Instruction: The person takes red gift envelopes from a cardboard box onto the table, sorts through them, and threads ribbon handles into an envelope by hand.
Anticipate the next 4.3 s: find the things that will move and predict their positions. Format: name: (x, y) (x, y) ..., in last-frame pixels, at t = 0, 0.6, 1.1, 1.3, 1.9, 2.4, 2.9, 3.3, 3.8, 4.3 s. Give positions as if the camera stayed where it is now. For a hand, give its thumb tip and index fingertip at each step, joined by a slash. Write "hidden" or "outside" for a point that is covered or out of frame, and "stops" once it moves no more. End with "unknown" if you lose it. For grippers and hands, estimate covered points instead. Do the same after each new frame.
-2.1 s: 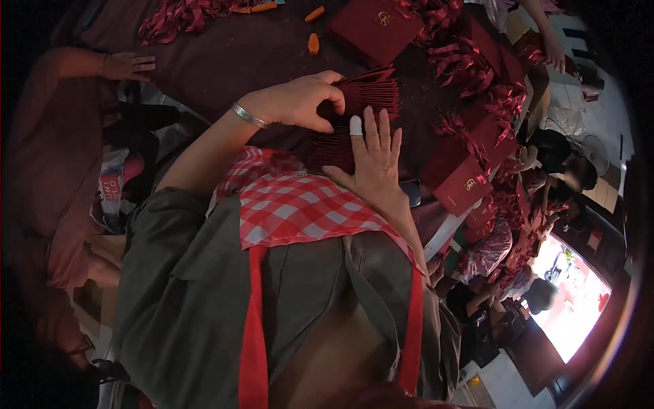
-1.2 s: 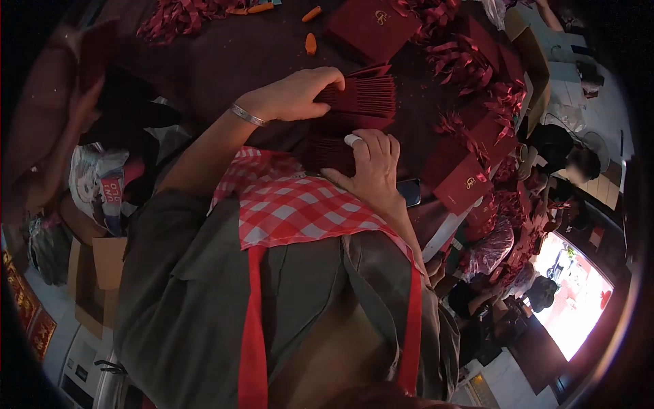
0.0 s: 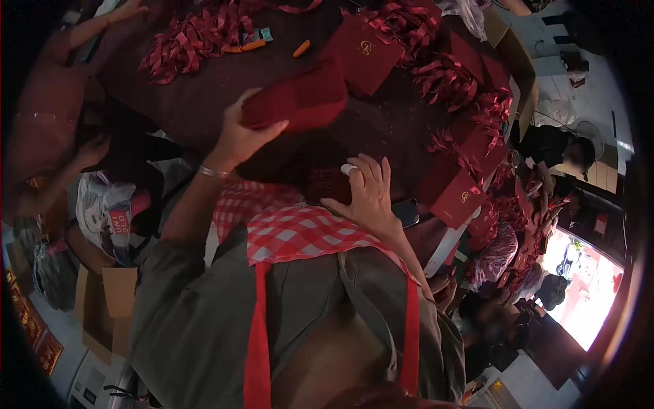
stack of red gift envelopes: (296, 100) outside (321, 5) (324, 6) hidden hidden hidden hidden hidden hidden
stack of red gift envelopes: (331, 184) (330, 172) (329, 173) (332, 177) (328, 180) (330, 180) (339, 168) stops
left hand: (284, 124)/(274, 93) (310, 6)/outside (307, 29)/(323, 14) (315, 31)/(322, 10) (306, 164)/(314, 144) (318, 171)/(328, 155) (314, 148)/(322, 146) (319, 167)/(328, 150) (318, 157)/(322, 153) (311, 184)/(326, 158)

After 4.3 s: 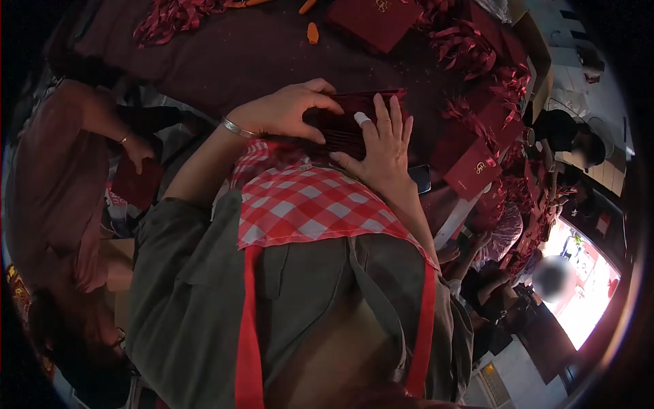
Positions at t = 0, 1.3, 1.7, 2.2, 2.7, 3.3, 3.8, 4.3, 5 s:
stack of red gift envelopes: (350, 121) (353, 124) (354, 123) (370, 119) (372, 129) (385, 139) (382, 144) (362, 139) (298, 60)
left hand: (322, 138)/(339, 111) (324, 135)/(338, 119) (324, 148)/(339, 121) (329, 127)/(340, 119) (329, 134)/(342, 121) (355, 187)/(385, 128) (358, 170)/(390, 141) (340, 168)/(338, 95) (269, 88)/(265, 58)
right hand: (336, 155)/(362, 118) (361, 129)/(373, 106) (360, 127)/(372, 110) (401, 142)/(412, 123) (381, 159)/(419, 122) (377, 159)/(405, 123) (384, 164)/(407, 130) (383, 158)/(397, 137) (370, 127)/(394, 95)

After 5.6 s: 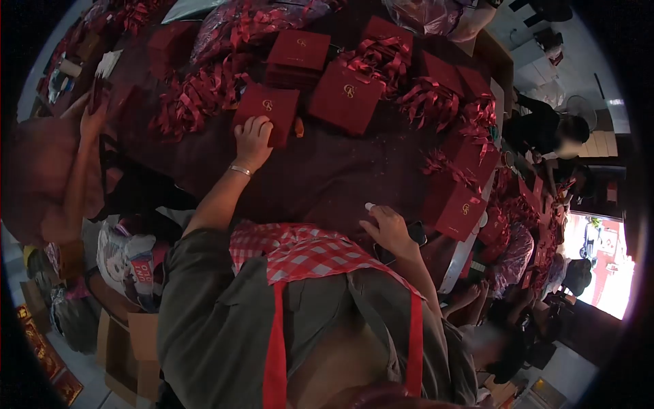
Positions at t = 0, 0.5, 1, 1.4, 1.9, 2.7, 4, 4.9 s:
stack of red gift envelopes: (267, 112) (266, 99) stops
stack of red envelopes with ribbon handles: (345, 97) (345, 97) (344, 98) (344, 99) (349, 103) (382, 136) (366, 156) (427, 134)
left hand: (269, 138)/(271, 125) (277, 138)/(273, 113) (336, 97)/(307, 89) (341, 97)/(315, 93) (349, 101)/(326, 104) (377, 125)/(382, 134) (354, 165)/(358, 144) (426, 124)/(419, 113)
right hand: (364, 223)/(370, 207) (369, 199)/(378, 184) (364, 109)/(383, 110) (356, 97)/(377, 105) (361, 103)/(384, 96) (369, 168)/(389, 133) (386, 168)/(382, 148) (402, 219)/(411, 213)

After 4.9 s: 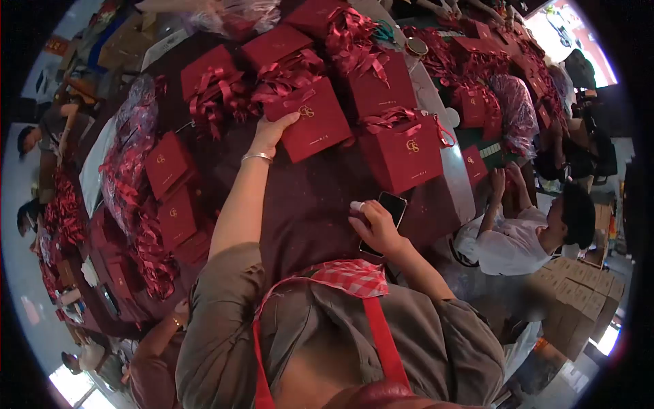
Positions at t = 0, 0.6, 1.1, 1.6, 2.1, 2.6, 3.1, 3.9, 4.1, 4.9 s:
stack of red envelopes with ribbon handles: (309, 118) (318, 107) stops
left hand: (296, 114)/(287, 106) (312, 99)/(287, 96) (311, 99)/(273, 104) (270, 240)/(273, 228) (329, 316)/(329, 318) (305, 334)/(308, 346) (314, 334)/(319, 339) (311, 325)/(307, 322) (303, 332)/(299, 332) (173, 262)/(172, 263)
right hand: (352, 220)/(355, 208) (380, 238)/(382, 228) (384, 250)/(386, 241) (347, 265)/(346, 256) (323, 260)/(306, 255) (318, 244)/(296, 241) (319, 249)/(299, 238) (323, 251)/(302, 238) (323, 249)/(306, 236) (306, 274)/(297, 259)

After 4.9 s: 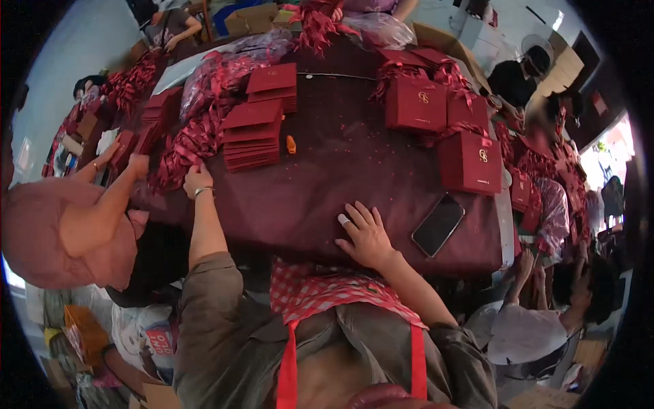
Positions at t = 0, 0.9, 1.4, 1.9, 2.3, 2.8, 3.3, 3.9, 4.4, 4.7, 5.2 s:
smartphone: (437, 225) (448, 224) (454, 219) (455, 217) (456, 217) (456, 225) stops
red ribbon handle: (195, 164) (308, 214) (308, 212) (309, 211) (311, 213) (347, 218) (369, 225) (359, 221) (360, 249) (364, 255) (372, 264)
red gift envelope with gold logo: hidden hidden hidden hidden hidden hidden hidden hidden (246, 115) (247, 111) (342, 196)
left hand: (202, 165)/(199, 168) (325, 224)/(321, 221) (325, 224)/(319, 223) (325, 225)/(317, 223) (328, 224)/(320, 221) (360, 240)/(358, 233) (375, 260)/(382, 239) (381, 263)/(384, 249) (239, 135)/(238, 121) (229, 126)/(230, 118) (357, 239)/(356, 225)
right hand: (340, 242)/(343, 217) (425, 248)/(445, 232) (443, 236)/(465, 223) (445, 231)/(467, 217) (444, 230)/(472, 215) (390, 248)/(402, 231) (376, 240)/(382, 227) (366, 218)/(370, 197) (343, 205)/(340, 200) (343, 208)/(341, 200) (381, 209)/(383, 204)

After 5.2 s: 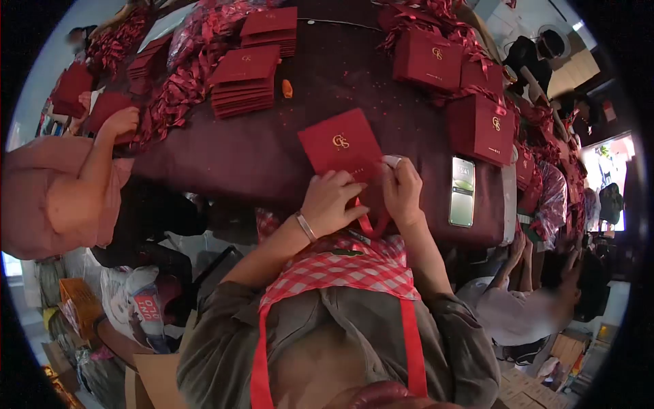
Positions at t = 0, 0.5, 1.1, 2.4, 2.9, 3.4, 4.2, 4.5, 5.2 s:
red ribbon handle: (372, 225) (362, 221) (364, 224) (377, 217) (374, 216) (370, 214) (368, 200) (358, 180) (354, 163)
red gift envelope with gold logo: (342, 146) (349, 148) (346, 157) (352, 154) (353, 154) (355, 153) (356, 151) (357, 152) (351, 133)
left hand: (357, 196)/(357, 180) (350, 120)/(345, 108) (350, 134)/(346, 123) (338, 130)/(341, 126) (339, 132)/(342, 123) (338, 133)/(339, 121) (335, 131)/(337, 118) (334, 127)/(337, 117) (330, 110)/(333, 102)
right hand: (386, 164)/(389, 158) (365, 177)/(368, 172) (366, 175)/(371, 172) (352, 133)/(354, 131) (348, 135)/(349, 133) (343, 133)/(344, 131) (346, 134)/(347, 131) (362, 128)/(365, 119) (375, 234)/(367, 229)

